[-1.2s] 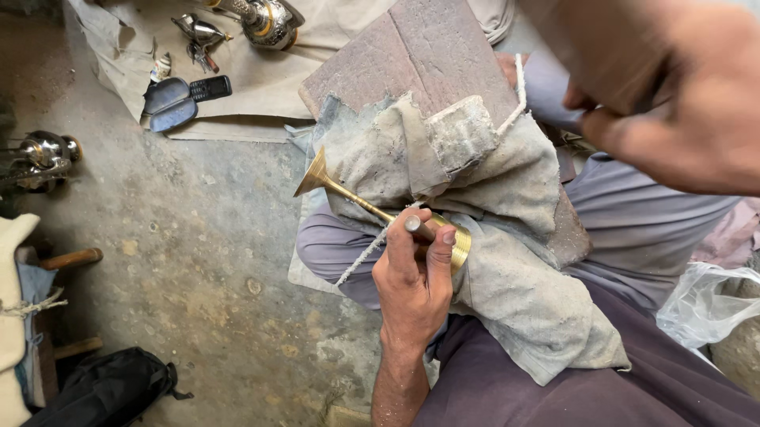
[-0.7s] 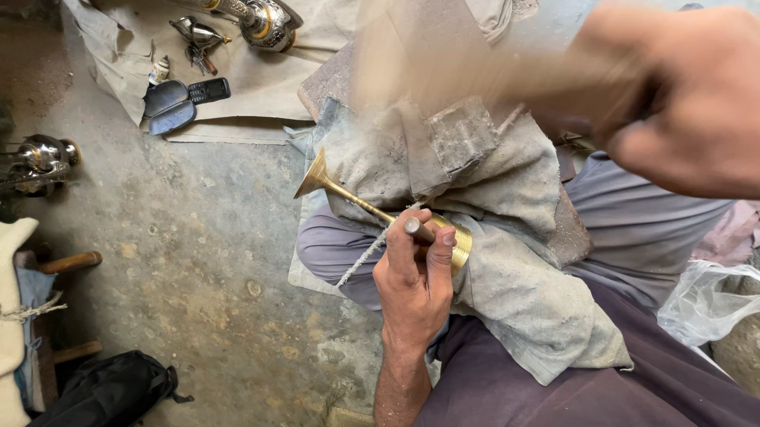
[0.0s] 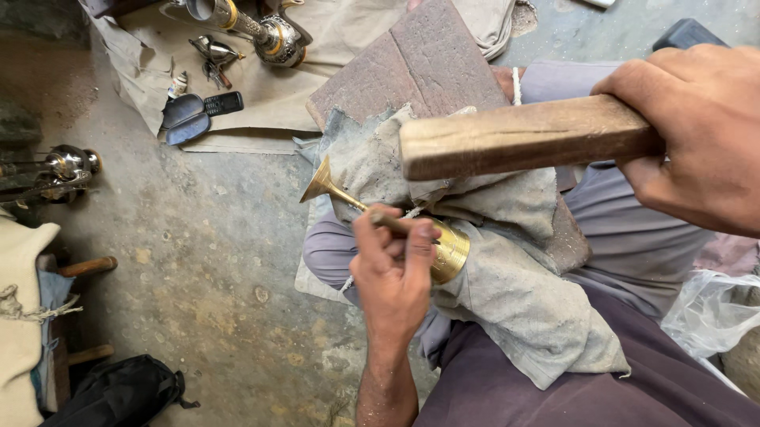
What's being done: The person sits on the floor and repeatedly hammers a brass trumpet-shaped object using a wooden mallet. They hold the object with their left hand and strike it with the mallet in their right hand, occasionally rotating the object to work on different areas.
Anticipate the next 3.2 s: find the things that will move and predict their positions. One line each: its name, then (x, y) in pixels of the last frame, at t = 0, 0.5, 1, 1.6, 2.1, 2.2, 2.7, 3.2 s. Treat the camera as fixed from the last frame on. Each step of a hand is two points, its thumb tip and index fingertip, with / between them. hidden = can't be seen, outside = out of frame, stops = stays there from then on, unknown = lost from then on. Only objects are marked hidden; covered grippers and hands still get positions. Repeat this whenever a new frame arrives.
wooden mallet: (540, 135) (525, 98) (506, 129) (568, 108) (450, 109) (440, 98) (458, 82) (554, 41)
metal chisel: (398, 225) (423, 212) (418, 212) (414, 215) (419, 204) (420, 203) stops
left hand: (421, 222)/(404, 213) (450, 219)/(427, 205) (444, 219)/(422, 201) (435, 219)/(412, 204) (444, 214)/(425, 191) (443, 213)/(425, 191) (439, 211)/(422, 189) (437, 213)/(423, 191)
right hand: (630, 136)/(603, 95) (596, 126)/(583, 75) (594, 133)/(588, 83) (499, 200)/(516, 175) (542, 130)/(533, 91) (548, 128)/(515, 94) (557, 119)/(531, 98) (556, 108)/(541, 84)

